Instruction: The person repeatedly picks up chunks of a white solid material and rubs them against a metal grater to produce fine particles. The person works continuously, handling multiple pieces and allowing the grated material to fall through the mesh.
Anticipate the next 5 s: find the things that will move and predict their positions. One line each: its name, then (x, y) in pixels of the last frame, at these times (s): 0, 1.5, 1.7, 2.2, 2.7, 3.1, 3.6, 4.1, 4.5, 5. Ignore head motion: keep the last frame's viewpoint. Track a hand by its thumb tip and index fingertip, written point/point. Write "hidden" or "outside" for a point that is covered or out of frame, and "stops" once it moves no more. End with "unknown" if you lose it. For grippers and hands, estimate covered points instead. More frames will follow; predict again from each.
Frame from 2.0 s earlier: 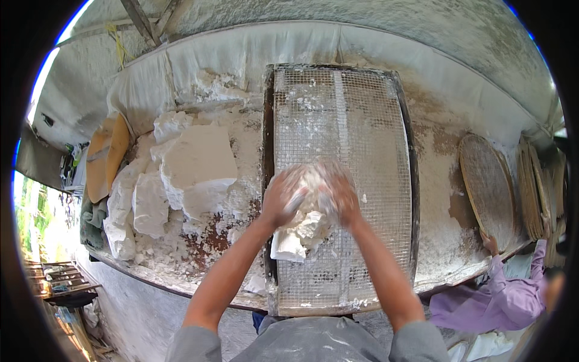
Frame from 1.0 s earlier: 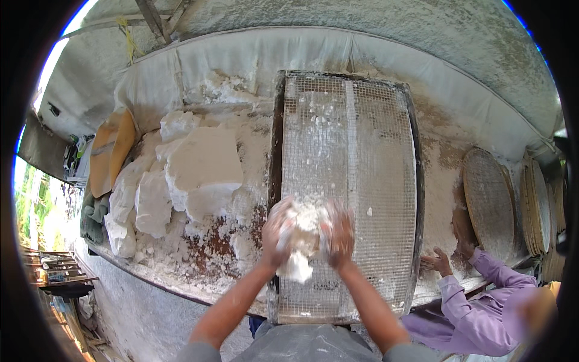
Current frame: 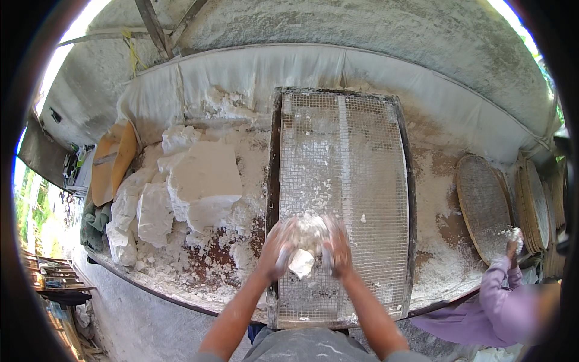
crumbly white starch lump: (308, 240) (310, 169) (313, 189) (311, 177) (317, 195) hidden hidden hidden hidden hidden
left hand: (295, 243)/(296, 219) (321, 135)/(309, 125) (324, 189)/(309, 169) (325, 162)/(305, 139) (333, 199)/(315, 171) (299, 247)/(276, 218) (244, 256)/(230, 239) (192, 208)/(203, 213) stops
right hand: (317, 243)/(323, 219) (312, 145)/(314, 126) (312, 189)/(314, 165) (309, 162)/(315, 138) (314, 196)/(317, 173) (299, 191)/(318, 169) (296, 154)/(318, 135) (217, 207)/(226, 216) (206, 197)/(225, 182) (195, 200)/(204, 189)

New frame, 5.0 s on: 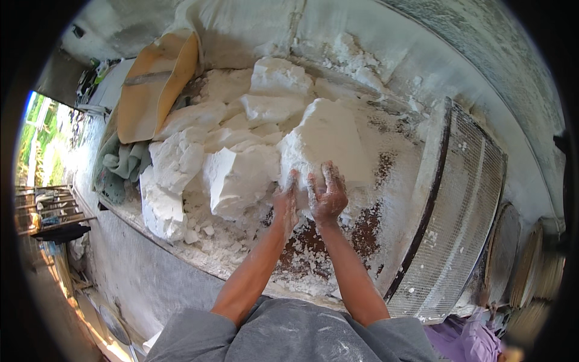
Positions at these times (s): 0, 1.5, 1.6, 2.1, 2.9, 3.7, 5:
jagged white starch chunk: (308, 186) (444, 251) (443, 238) (457, 193) (452, 183) (453, 165) (446, 197)
left hand: (292, 173)/(294, 177) (439, 267)/(436, 228) (441, 250)/(435, 213) (456, 204)/(453, 174) (453, 178)/(447, 170) (457, 161)/(454, 134) (451, 194)/(449, 167)
right hand: (309, 176)/(325, 165) (432, 268)/(456, 247) (434, 251)/(457, 235) (469, 198)/(466, 190) (470, 181)/(461, 180) (459, 168)/(467, 153) (446, 192)/(455, 179)

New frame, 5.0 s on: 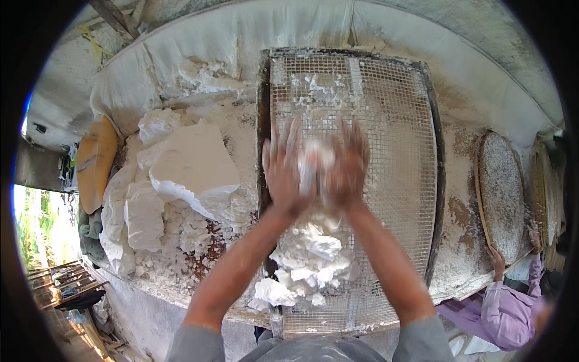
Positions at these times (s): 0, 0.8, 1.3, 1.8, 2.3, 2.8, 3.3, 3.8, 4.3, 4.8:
jagged white starch chunk: (316, 165) (324, 216) (314, 119) (316, 216) (314, 140) (306, 259) (311, 156) (311, 273) (311, 189) (317, 277)
left hand: (314, 158)/(296, 125) (323, 224)/(312, 185) (321, 117)/(306, 89) (323, 206)/(309, 172) (330, 141)/(303, 112) (299, 282)/(275, 245) (332, 105)/(309, 78) (319, 296)/(301, 264) (334, 107)/(305, 75) (330, 306)/(312, 276)
right hand: (314, 158)/(325, 134) (330, 218)/(343, 189) (323, 109)/(319, 87) (316, 200)/(327, 169) (314, 140)/(313, 112) (321, 266)/(331, 235) (310, 106)/(315, 84) (305, 278)/(318, 252) (304, 118)/(310, 86) (306, 284)/(321, 258)

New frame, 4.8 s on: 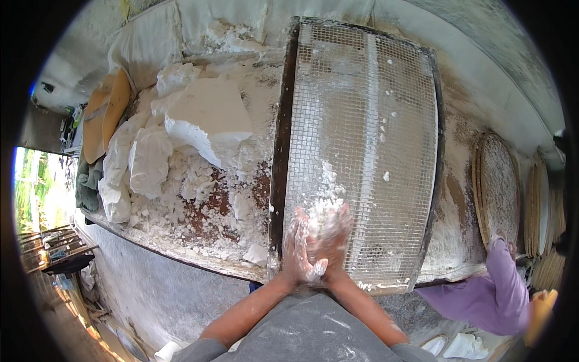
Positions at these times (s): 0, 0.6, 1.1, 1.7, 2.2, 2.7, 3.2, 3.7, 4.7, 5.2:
jagged white starch chunk: (322, 219) (327, 121) hidden hidden hidden hidden hidden hidden hidden hidden
angular white starch block: (149, 161) (149, 161) (149, 161) (149, 161) (158, 164) (175, 191) (188, 194) stops
rough white starch chunk: hidden hidden hidden hidden (173, 153) (211, 182) (237, 173) (327, 191) (341, 97) (330, 125)
left hand: (332, 252)/(318, 214) (350, 120)/(332, 85) (282, 252)/(264, 224) (163, 192)/(148, 181) (161, 156)/(153, 144) (205, 189)/(192, 165) (219, 187)/(204, 159) (308, 185)/(302, 162) (332, 97)/(323, 76) (328, 129)/(320, 97)
right hand: (309, 229)/(326, 201) (318, 125)/(324, 93) (292, 199)/(317, 174) (188, 154)/(199, 145) (177, 153)/(183, 158) (223, 179)/(225, 175) (244, 179)/(263, 165) (325, 206)/(352, 181) (342, 94)/(355, 85) (327, 123)/(340, 106)

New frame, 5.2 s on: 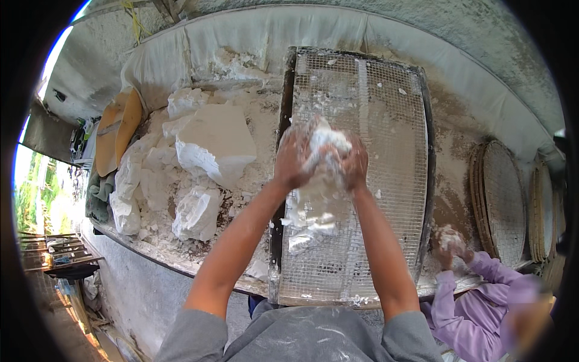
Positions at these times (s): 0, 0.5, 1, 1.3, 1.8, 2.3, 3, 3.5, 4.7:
rough white starch chunk: (326, 149) (325, 79) (323, 173) (323, 126) (328, 145) (315, 152) (310, 209) (324, 153) (326, 145)
left hand: (324, 153)/(316, 124) (333, 81)/(318, 65) (318, 179)/(312, 149) (328, 125)/(318, 100) (327, 145)/(324, 118) (327, 99)/(308, 80) (288, 209)/(290, 179) (342, 80)/(325, 60) (338, 146)/(321, 120)
right hand: (322, 148)/(335, 131) (329, 74)/(333, 67) (327, 170)/(334, 148) (329, 120)/(332, 108) (329, 141)/(332, 122) (319, 106)/(325, 94) (320, 206)/(333, 178) (334, 92)/(343, 71) (326, 136)/(327, 116)

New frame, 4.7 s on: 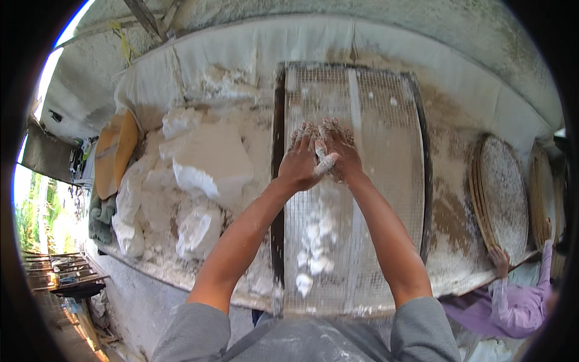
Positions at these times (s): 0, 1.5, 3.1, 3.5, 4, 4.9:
angular white starch block: (199, 231) (199, 231) (213, 228) (269, 210) (320, 197) (318, 161)
left hand: (333, 160)/(314, 134) (337, 211)/(321, 178) (206, 236)/(202, 225) (258, 231)/(246, 200) (304, 225)/(283, 199) (302, 177)/(294, 161)
right hand: (320, 149)/(320, 129) (312, 207)/(319, 185) (213, 231)/(228, 215) (268, 227)/(305, 193) (314, 213)/(336, 186) (321, 170)/(341, 160)

